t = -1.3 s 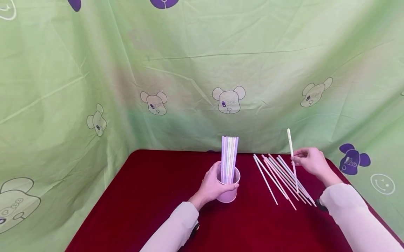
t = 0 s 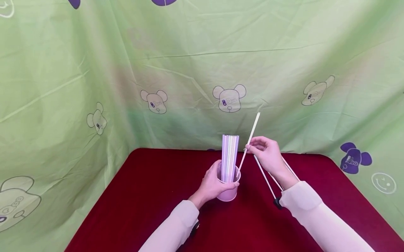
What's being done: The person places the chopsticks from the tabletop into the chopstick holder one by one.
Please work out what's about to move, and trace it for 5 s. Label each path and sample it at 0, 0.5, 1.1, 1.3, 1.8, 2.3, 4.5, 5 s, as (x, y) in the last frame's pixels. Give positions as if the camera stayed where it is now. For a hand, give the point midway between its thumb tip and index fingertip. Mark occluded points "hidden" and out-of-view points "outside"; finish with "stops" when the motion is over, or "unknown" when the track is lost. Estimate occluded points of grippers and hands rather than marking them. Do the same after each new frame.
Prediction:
pale yellow-green straw-like chopstick: (249, 143) (237, 158) (235, 164) (235, 165) hidden hidden hidden hidden
lilac straw-like chopstick: (298, 179) (298, 179) (298, 179) (298, 179) hidden hidden (311, 178) (303, 156)
right hand: (252, 145) (242, 160) (241, 166) (242, 164) (257, 155) (281, 160) (317, 174) (308, 154)

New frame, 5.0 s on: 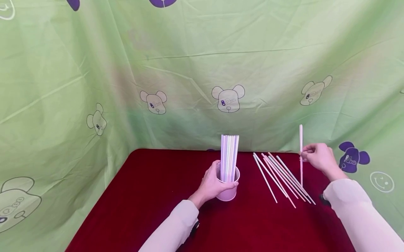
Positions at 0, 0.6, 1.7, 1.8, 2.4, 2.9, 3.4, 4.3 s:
lilac straw-like chopstick: (301, 155) (268, 139) (236, 158) (236, 159) (233, 163) stops
right hand: (306, 153) (272, 139) (240, 160) (240, 160) (238, 165) (246, 156) (269, 153) (300, 167)

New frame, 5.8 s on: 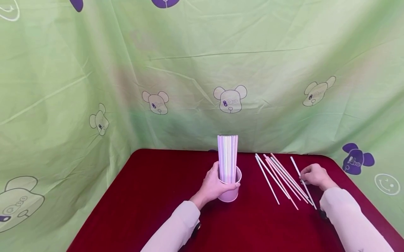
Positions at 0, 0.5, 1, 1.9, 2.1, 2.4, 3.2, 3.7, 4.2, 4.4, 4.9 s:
pale blue straw-like chopstick: (304, 183) (305, 168) (286, 153) (249, 144) (251, 140) (250, 139) (237, 157) (235, 165) (235, 164) (235, 164) hidden
right hand: (308, 178) (310, 164) (291, 148) (254, 143) (256, 140) (255, 140) (240, 159) (240, 165) (249, 156) (257, 153) (277, 154)

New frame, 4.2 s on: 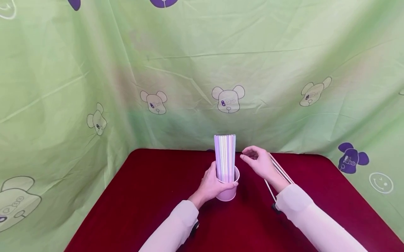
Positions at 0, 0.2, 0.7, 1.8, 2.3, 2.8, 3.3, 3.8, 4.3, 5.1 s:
orange straw-like chopstick: hidden hidden hidden (289, 178) (292, 178) (294, 173) (296, 167) (281, 144) (254, 138) (235, 158)
right hand: (247, 156) (255, 152) (274, 154) (291, 170) (297, 173) unknown

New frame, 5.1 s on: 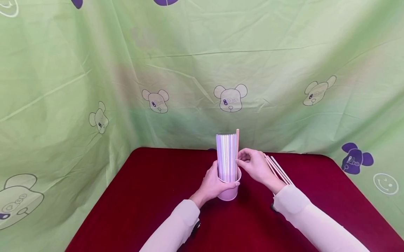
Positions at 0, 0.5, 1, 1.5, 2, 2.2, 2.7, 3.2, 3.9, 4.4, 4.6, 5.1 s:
pale blue straw-like chopstick: (289, 180) (289, 180) (289, 180) (289, 180) (289, 180) (289, 180) (289, 180) (289, 180) (291, 181) (295, 182) (296, 182) (291, 165)
right hand: (241, 160) (241, 163) (241, 167) (250, 156) (268, 156) (273, 157) (285, 163) (288, 171) (294, 174) (298, 175) (299, 175) (296, 158)

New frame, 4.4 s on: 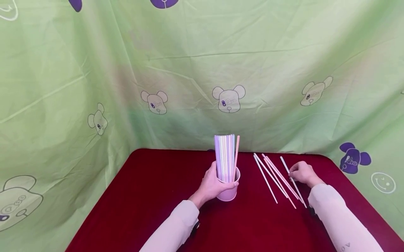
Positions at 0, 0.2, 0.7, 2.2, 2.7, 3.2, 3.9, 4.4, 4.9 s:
pale blue straw-like chopstick: (294, 182) (294, 182) (289, 165) (239, 149) (236, 156) (236, 162) stops
right hand: (296, 175) (297, 175) (294, 158) (245, 146) (240, 154) (240, 161) (240, 162) (255, 156) (270, 158)

